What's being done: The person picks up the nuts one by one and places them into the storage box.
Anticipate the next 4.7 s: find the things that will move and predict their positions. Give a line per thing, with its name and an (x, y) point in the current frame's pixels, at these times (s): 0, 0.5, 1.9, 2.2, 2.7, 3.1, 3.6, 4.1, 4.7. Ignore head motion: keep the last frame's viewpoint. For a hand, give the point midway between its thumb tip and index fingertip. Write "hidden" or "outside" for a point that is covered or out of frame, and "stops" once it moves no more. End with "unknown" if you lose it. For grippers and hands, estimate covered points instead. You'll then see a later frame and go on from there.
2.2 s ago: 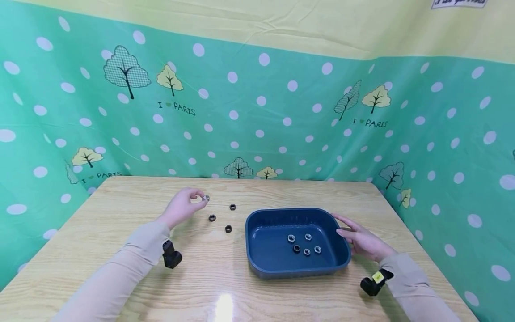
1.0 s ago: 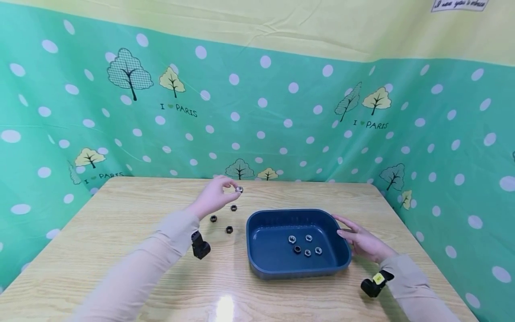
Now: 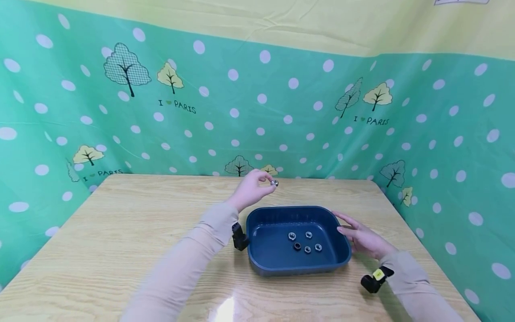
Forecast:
silver hex nut: (274, 182) (283, 186) (304, 223) (310, 240) (307, 253) (302, 260) (299, 261) stops
left hand: (272, 187) (281, 190) (302, 228) (306, 244) (304, 257) (299, 263) (295, 264) (302, 259) (307, 246)

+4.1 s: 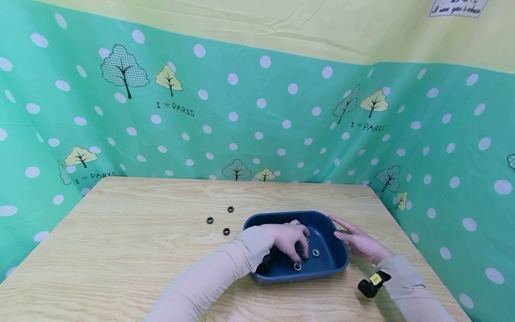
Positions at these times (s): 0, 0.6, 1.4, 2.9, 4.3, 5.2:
left hand: (301, 264) (305, 251) (297, 221) (242, 215) (224, 226) (225, 230)

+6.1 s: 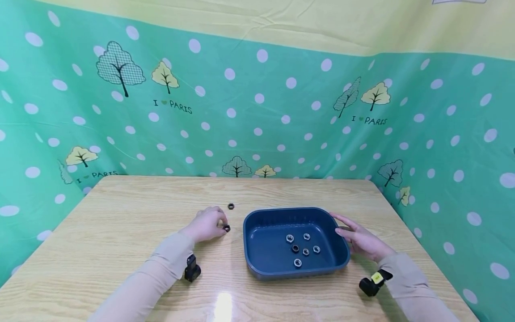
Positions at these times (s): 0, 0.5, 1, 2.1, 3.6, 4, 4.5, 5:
black hex nut: (227, 228) (227, 228) (228, 228) (228, 221) (233, 215) (238, 213) (247, 210) (264, 206)
left hand: (222, 231) (223, 231) (224, 232) (223, 225) (229, 219) (233, 217) (243, 214) (260, 209)

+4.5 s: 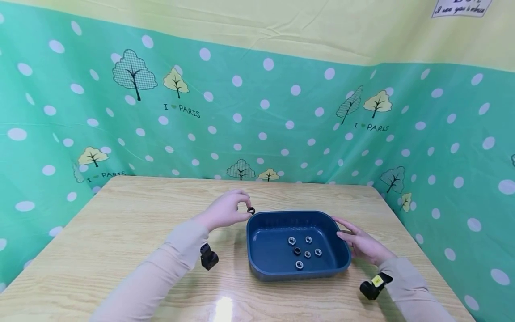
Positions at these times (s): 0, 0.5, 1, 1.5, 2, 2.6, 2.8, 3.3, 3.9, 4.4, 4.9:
black hex nut: (251, 210) (268, 207) (281, 204) (289, 204) (292, 206) (300, 217) (301, 226) (295, 239) (290, 248) (287, 252) (285, 253)
left hand: (248, 215) (264, 210) (278, 207) (286, 207) (290, 209) (298, 221) (298, 230) (291, 242) (286, 251) (281, 254) (281, 255)

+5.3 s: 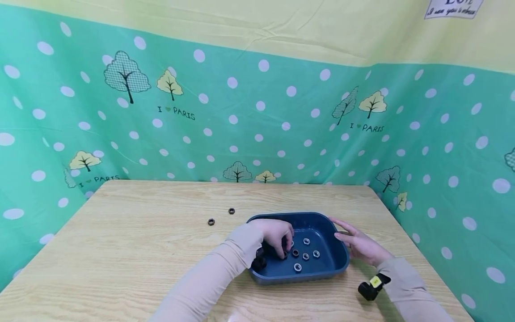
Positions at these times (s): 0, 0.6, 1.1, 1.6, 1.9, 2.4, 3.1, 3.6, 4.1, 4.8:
left hand: (282, 258) (294, 246) (296, 237) (283, 226) (271, 223) (248, 218) (210, 218) (201, 223) (198, 223) (202, 221)

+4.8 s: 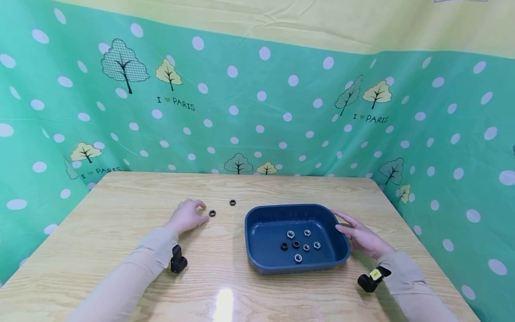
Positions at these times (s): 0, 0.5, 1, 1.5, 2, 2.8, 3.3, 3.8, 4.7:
black hex nut: (212, 213) (212, 213) (212, 212) (212, 213) (212, 212) (211, 210) (210, 207) (214, 204) (224, 197)
left hand: (203, 214) (208, 215) (208, 217) (208, 216) (208, 217) (206, 214) (206, 210) (209, 206) (220, 199)

